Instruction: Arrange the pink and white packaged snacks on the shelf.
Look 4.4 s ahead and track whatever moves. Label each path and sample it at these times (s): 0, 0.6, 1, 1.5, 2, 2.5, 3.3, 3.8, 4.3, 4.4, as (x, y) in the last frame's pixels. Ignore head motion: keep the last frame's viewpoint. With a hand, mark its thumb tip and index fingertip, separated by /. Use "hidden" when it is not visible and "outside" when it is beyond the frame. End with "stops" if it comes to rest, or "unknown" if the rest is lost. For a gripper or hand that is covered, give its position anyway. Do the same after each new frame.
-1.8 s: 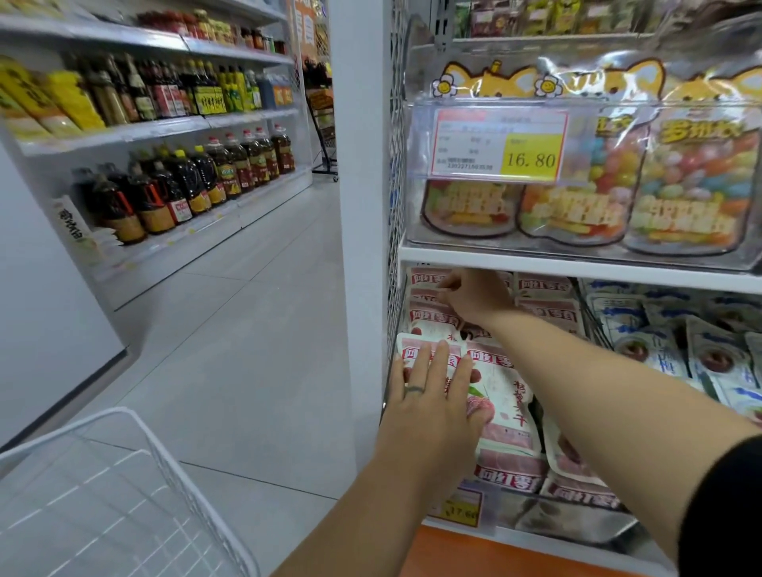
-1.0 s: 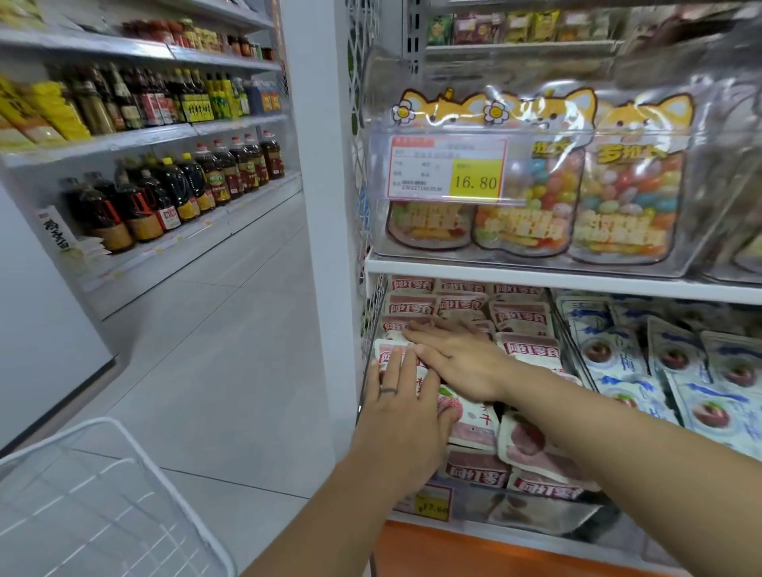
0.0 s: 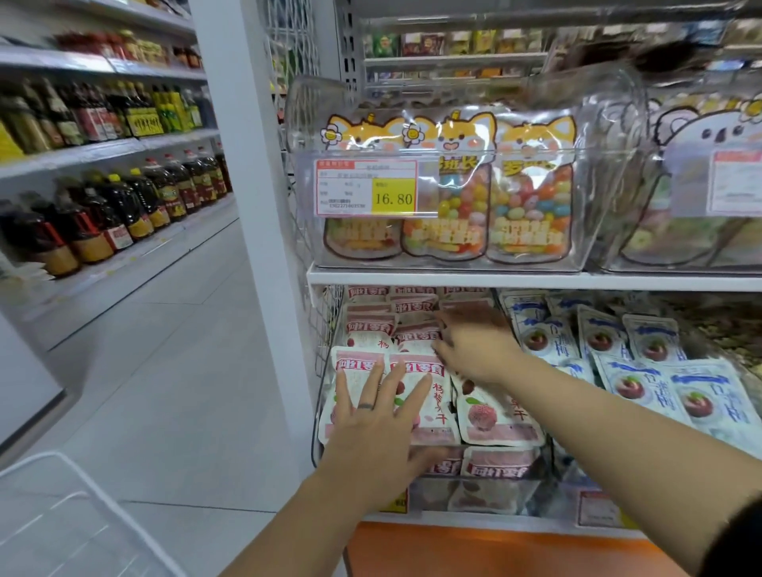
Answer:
pink and white snack pouch: (494, 404) (494, 404) (494, 404) (483, 394) (490, 392) (489, 403) stops
left hand: (451, 450)/(424, 390) (442, 457)/(414, 400) (447, 445)/(431, 368) (454, 443)/(431, 369) (443, 410)/(433, 361) (397, 400)/(383, 354) (422, 386)/(392, 334) (423, 391)/(393, 338) stops
right hand: (431, 339)/(440, 330) (421, 339)/(432, 325) (428, 314)/(444, 320) (448, 370)/(460, 331) (457, 394)/(462, 349) (398, 430)/(401, 374) (389, 305)/(380, 305) (376, 297)/(379, 309) (389, 340)/(413, 317) (386, 338)/(408, 314)

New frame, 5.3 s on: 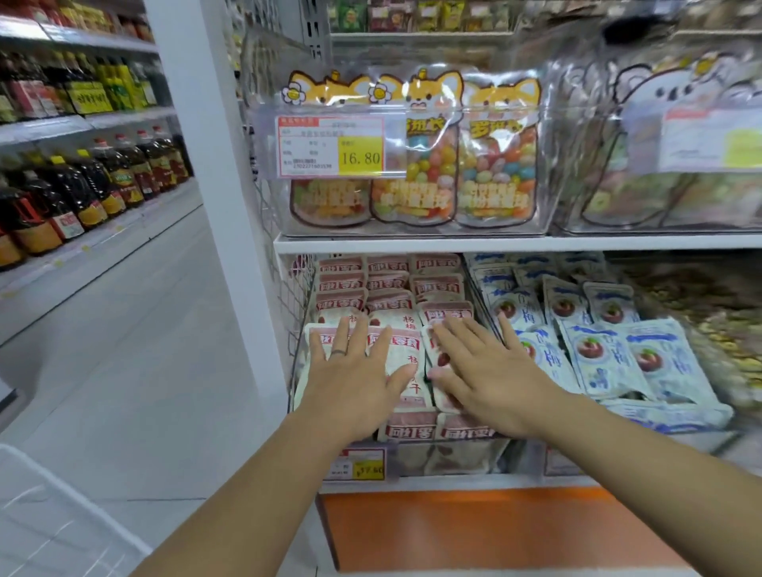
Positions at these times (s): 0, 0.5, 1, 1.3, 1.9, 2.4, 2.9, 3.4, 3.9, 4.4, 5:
blue and white plum pouch: (602, 360) (594, 360) (588, 368) (593, 367) (624, 359) (612, 375) (637, 375) stops
left hand: (413, 364)/(391, 322) (581, 410)/(569, 350) (564, 414)/(556, 362) (562, 414)/(559, 360) (568, 413)/(547, 347) (601, 338)/(582, 315) (600, 336)/(577, 312) (600, 338)/(574, 312) (603, 336)/(575, 310) (660, 351)/(624, 313) (662, 353)/(623, 322)
right hand: (438, 367)/(434, 320) (600, 388)/(594, 348) (547, 359)/(552, 322) (555, 360)/(543, 323) (584, 356)/(577, 317) (636, 368)/(594, 328) (576, 324)/(566, 294) (574, 298)/(558, 298) (591, 276)/(591, 262) (596, 276)/(604, 283) (600, 264)/(597, 268)

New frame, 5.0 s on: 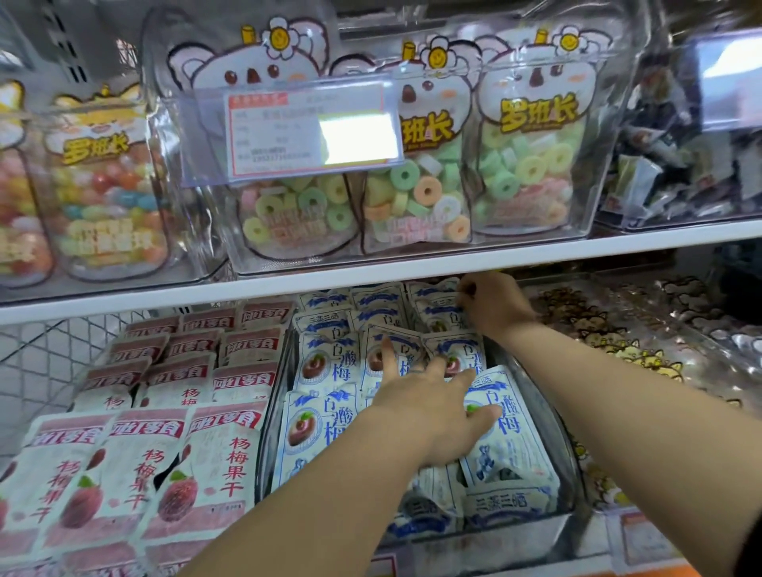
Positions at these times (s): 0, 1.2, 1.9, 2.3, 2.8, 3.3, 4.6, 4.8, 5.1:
left hand: (497, 404)/(472, 365) (434, 351)/(446, 336) (419, 340)/(432, 333) (429, 358)/(431, 334) (413, 464)/(401, 388) (414, 472)/(396, 394) (368, 509)/(344, 420) (351, 500)/(329, 430) (319, 513)/(323, 415)
right hand: (460, 296)/(457, 300) (470, 489)/(447, 401) (466, 494)/(459, 414) (462, 490)/(464, 413) (424, 473)/(408, 400) (368, 377)/(362, 343) (385, 461)/(375, 382) (325, 388)/(323, 349) (296, 398)/(295, 365)

